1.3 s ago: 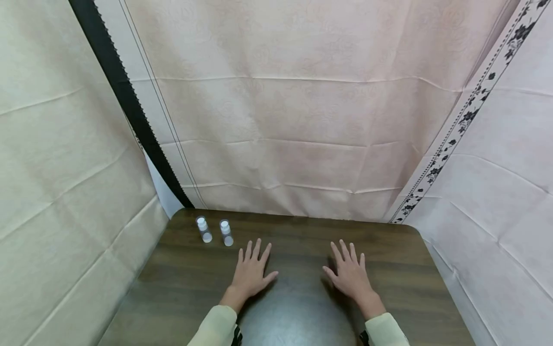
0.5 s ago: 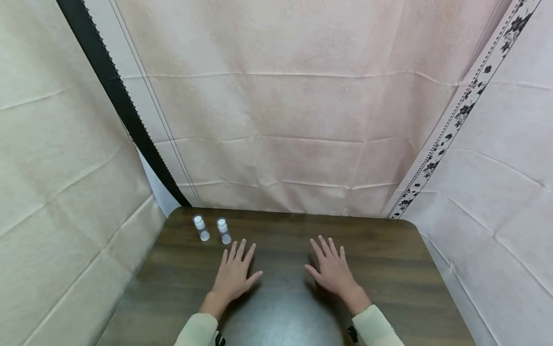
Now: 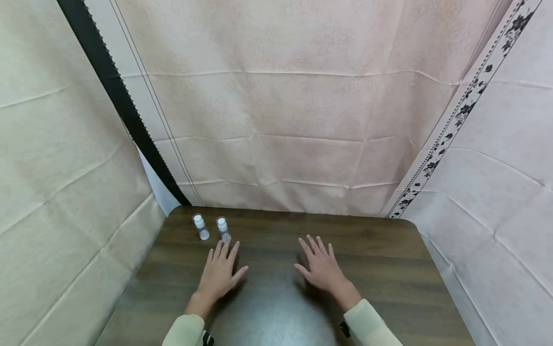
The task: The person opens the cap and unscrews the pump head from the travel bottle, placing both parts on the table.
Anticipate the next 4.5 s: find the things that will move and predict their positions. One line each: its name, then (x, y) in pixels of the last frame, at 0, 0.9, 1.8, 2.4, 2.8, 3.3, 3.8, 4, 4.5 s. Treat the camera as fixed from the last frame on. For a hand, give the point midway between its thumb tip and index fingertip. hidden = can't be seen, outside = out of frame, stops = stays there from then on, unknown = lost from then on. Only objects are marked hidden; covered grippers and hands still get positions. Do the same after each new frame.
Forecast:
clear travel bottle: (225, 235) (225, 235) (224, 233) (223, 233) (228, 234) (238, 235) (253, 238) (258, 240) (272, 246)
clear plastic cap: (221, 221) (221, 221) (221, 221) (221, 221) (227, 221) (241, 221) (260, 224) (269, 227) (289, 236)
white pump head: (222, 225) (222, 225) (223, 225) (223, 225) (228, 225) (240, 225) (258, 229) (266, 231) (284, 239)
left hand: (240, 254) (219, 235) (224, 231) (224, 232) (228, 231) (239, 232) (255, 236) (261, 238) (275, 244)
right hand: (295, 252) (270, 257) (261, 263) (263, 261) (269, 257) (281, 250) (293, 245) (298, 243) (310, 240)

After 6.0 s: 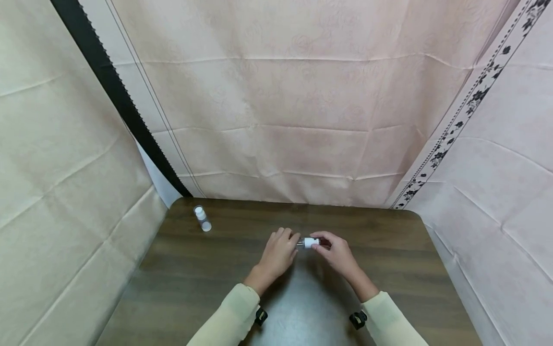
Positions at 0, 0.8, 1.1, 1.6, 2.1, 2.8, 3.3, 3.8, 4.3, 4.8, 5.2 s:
clear travel bottle: (299, 243) (301, 243) (301, 245) (301, 246) (282, 242) (281, 243) (280, 243) (280, 244) (279, 246) (282, 247) (287, 249)
clear plastic cap: (317, 242) (317, 243) (319, 244) (320, 246) (333, 236) (332, 235) (327, 233) (318, 233) stops
white pump head: (310, 242) (311, 243) (313, 245) (313, 246) (294, 241) (294, 240) (293, 242) (292, 242) (292, 243) (295, 244) (300, 246)
left hand: (297, 242) (299, 243) (300, 245) (300, 247) (282, 243) (281, 243) (280, 244) (280, 245) (280, 246) (283, 247) (288, 248)
right hand: (309, 241) (310, 242) (311, 243) (312, 245) (331, 236) (330, 235) (322, 232) (316, 234) (311, 235) (314, 235) (314, 241)

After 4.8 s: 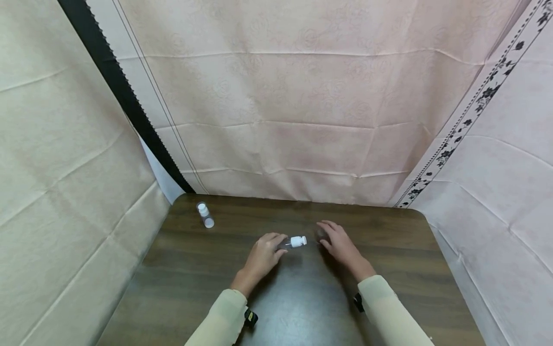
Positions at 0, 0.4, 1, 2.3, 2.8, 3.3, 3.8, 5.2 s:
clear travel bottle: (285, 244) (290, 247) (301, 249) (307, 251) (308, 251) (310, 252) (310, 252) hidden
white pump head: (298, 241) (303, 244) (314, 248) (320, 251) stops
left hand: (286, 244) (291, 245) (299, 248) (306, 251) stops
right hand: (317, 233) (317, 239) (315, 243) (316, 250) (316, 249) (317, 247) (316, 250) (320, 247)

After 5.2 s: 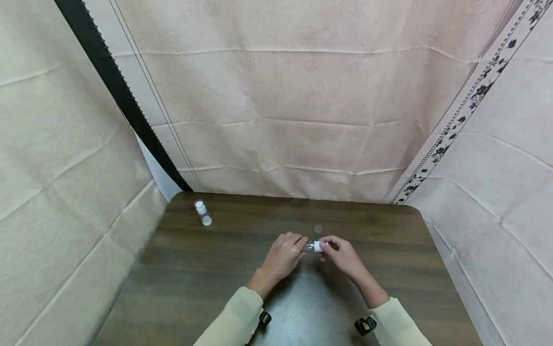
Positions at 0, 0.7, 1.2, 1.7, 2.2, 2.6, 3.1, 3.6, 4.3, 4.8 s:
white pump head: (320, 247) (322, 247) (322, 248) (321, 250) (324, 248) (326, 243) (335, 237) stops
right hand: (317, 243) (318, 246) (320, 241) (318, 247) (317, 247) (321, 243) (332, 237) (336, 231) stops

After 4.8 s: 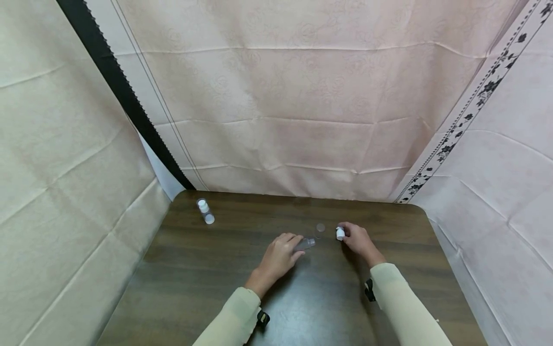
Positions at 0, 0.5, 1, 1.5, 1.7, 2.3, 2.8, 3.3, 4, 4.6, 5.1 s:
clear travel bottle: (305, 244) (304, 241) (298, 228) stops
left hand: (301, 245) (300, 242) (297, 228) (295, 221) (296, 219) (297, 221) (295, 222) (283, 225) (253, 233) (227, 233) (207, 227)
right hand: (338, 232) (340, 231) (341, 230) (335, 235) (330, 242) (320, 260) (320, 260) (314, 248) (287, 237) (271, 239) (266, 243)

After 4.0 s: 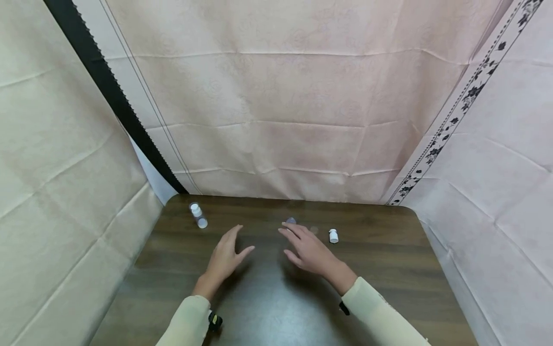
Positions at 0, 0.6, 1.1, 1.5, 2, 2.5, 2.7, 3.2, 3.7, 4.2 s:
clear travel bottle with white pump: (199, 215) (199, 215) (199, 215) (199, 215) (198, 215) (198, 215) (198, 216) (205, 217) (224, 219) (241, 220)
left hand: (246, 236) (220, 237) (199, 232) (192, 218) (194, 215) (197, 217) (197, 217) (204, 218) (223, 221) (241, 221)
right hand: (280, 240) (264, 242) (259, 246) (256, 252) (253, 255) (252, 256) (252, 255) (259, 250) (271, 245) (289, 241)

